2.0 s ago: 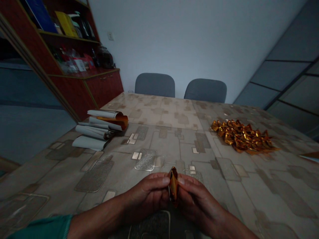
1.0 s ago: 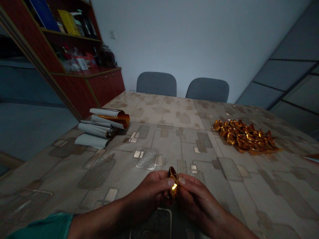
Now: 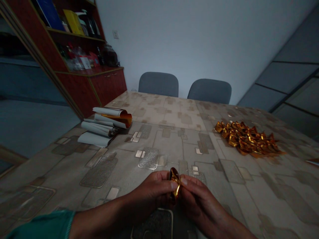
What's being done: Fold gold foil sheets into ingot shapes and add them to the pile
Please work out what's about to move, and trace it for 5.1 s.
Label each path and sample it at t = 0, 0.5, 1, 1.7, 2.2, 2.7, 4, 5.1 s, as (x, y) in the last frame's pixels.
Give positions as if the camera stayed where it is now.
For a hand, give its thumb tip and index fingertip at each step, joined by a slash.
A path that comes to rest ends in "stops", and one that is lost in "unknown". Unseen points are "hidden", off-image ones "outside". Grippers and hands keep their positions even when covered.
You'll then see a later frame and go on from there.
gold foil ingot: (175, 185) (178, 184) (175, 196) (178, 174) (178, 178) (177, 184) stops
left hand: (180, 184)/(182, 187) (176, 175)/(182, 182) (175, 169)/(179, 181) (171, 179)/(176, 165) (172, 174)/(176, 173) (176, 179)/(176, 172) (178, 179)/(173, 176) (174, 172)/(173, 178)
right hand: (182, 179)/(186, 194) (182, 177)/(192, 195) (180, 184)/(184, 198) (184, 177)/(187, 184) (185, 177)/(177, 176) (182, 176)/(184, 191) (181, 179)/(181, 192) (181, 180)/(186, 196)

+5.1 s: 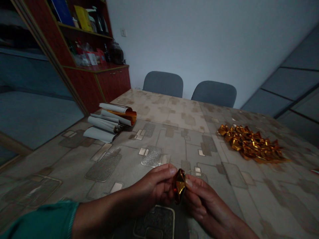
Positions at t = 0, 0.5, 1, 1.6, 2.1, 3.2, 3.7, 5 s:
left hand: (178, 171)/(176, 177) (183, 181)/(176, 181) (180, 173)/(176, 178) (182, 180)/(178, 179) (181, 183)/(178, 179) (183, 194)/(177, 179) (177, 179)/(179, 174) (182, 179)/(176, 175)
right hand: (185, 180)/(189, 196) (183, 181)/(180, 193) (186, 178)/(193, 197) (185, 180)/(190, 196) (184, 180)/(191, 199) (183, 180)/(182, 195) (187, 178)/(189, 191) (184, 181)/(188, 198)

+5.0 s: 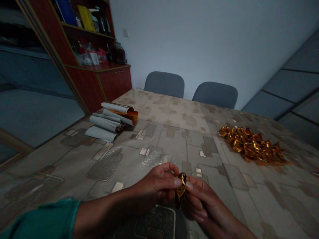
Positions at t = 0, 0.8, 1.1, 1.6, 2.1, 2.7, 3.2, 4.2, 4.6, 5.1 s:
gold foil ingot: (181, 188) (182, 186) (181, 187) (184, 184) (181, 189) (183, 191) (183, 191) (183, 189) (185, 188) (183, 174)
left hand: (183, 180)/(177, 176) (184, 183)/(178, 176) (184, 184)/(177, 177) (183, 179)/(180, 178) (185, 190)/(178, 179) (187, 199)/(181, 182) (185, 193)/(179, 179) (182, 180)/(179, 178) (182, 180)/(183, 174) (178, 170)/(178, 163)
right hand: (185, 181)/(189, 198) (186, 181)/(187, 195) (185, 182)/(184, 195) (189, 180)/(195, 196) (185, 182)/(184, 195) (185, 182)/(186, 197) (185, 181)/(185, 194) (187, 182)/(188, 197) (188, 182)/(191, 194) (191, 173)/(186, 174)

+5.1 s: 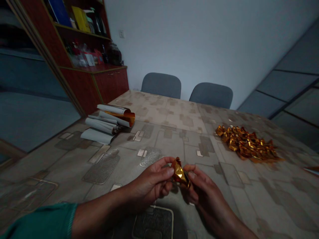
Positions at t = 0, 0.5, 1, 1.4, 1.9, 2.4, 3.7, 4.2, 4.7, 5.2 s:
gold foil ingot: (180, 174) (180, 170) (177, 166) (180, 171) (181, 174) (182, 176) (182, 185) (180, 184) (182, 192) (182, 194)
left hand: (175, 170)/(175, 163) (175, 167)/(171, 163) (175, 165)/(169, 159) (179, 174)/(171, 166) (181, 179)/(173, 170) (180, 177)/(174, 170) (180, 179)/(187, 173) (179, 179)/(187, 173) (180, 185)/(185, 179) (180, 187)/(184, 181)
right hand: (188, 173)/(183, 173) (182, 188)/(185, 170) (193, 181)/(182, 172) (184, 181)/(186, 186) (184, 182)/(188, 190) (181, 182)/(185, 183) (175, 199)/(180, 192) (187, 197)/(184, 194) (180, 184)/(185, 184) (183, 181)/(186, 185)

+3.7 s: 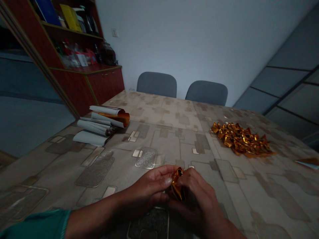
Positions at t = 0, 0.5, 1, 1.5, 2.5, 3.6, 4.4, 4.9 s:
gold foil ingot: (177, 184) (175, 183) (177, 191) (177, 193) (175, 185) (176, 185) (177, 182) (176, 176)
left hand: (175, 178)/(182, 172) (174, 178)/(183, 172) (175, 184)/(181, 177) (175, 186)/(179, 179) (173, 177)/(176, 171) (175, 182)/(173, 177) (174, 183)/(172, 178) (174, 178)/(174, 164)
right hand: (170, 198)/(175, 191) (181, 196)/(179, 193) (175, 183)/(181, 183) (178, 180)/(181, 183) (180, 178)/(186, 199) (179, 179)/(178, 189) (182, 178)/(194, 201) (183, 169)/(177, 180)

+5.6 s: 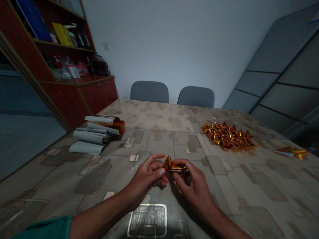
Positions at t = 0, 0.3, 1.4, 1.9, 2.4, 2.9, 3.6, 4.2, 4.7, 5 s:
gold foil ingot: (174, 167) (196, 151) (212, 140) (212, 137) (212, 137) (206, 133) (204, 129) hidden hidden hidden
left hand: (168, 169)/(164, 158) (166, 168)/(165, 161) (167, 171)/(167, 167) (166, 171)/(166, 168) (166, 171)/(166, 168) (166, 171)/(166, 167) (166, 171)/(166, 167) (167, 171)/(167, 168) (158, 165)/(159, 167) (109, 140)/(115, 137)
right hand: (174, 174)/(171, 167) (196, 155)/(195, 150) (213, 145)/(214, 146) (212, 140)/(215, 141) (211, 139)/(215, 141) (207, 135)/(208, 137) (205, 129)/(205, 131) (218, 132)/(215, 130) (199, 150)/(194, 150) (198, 152)/(194, 151)

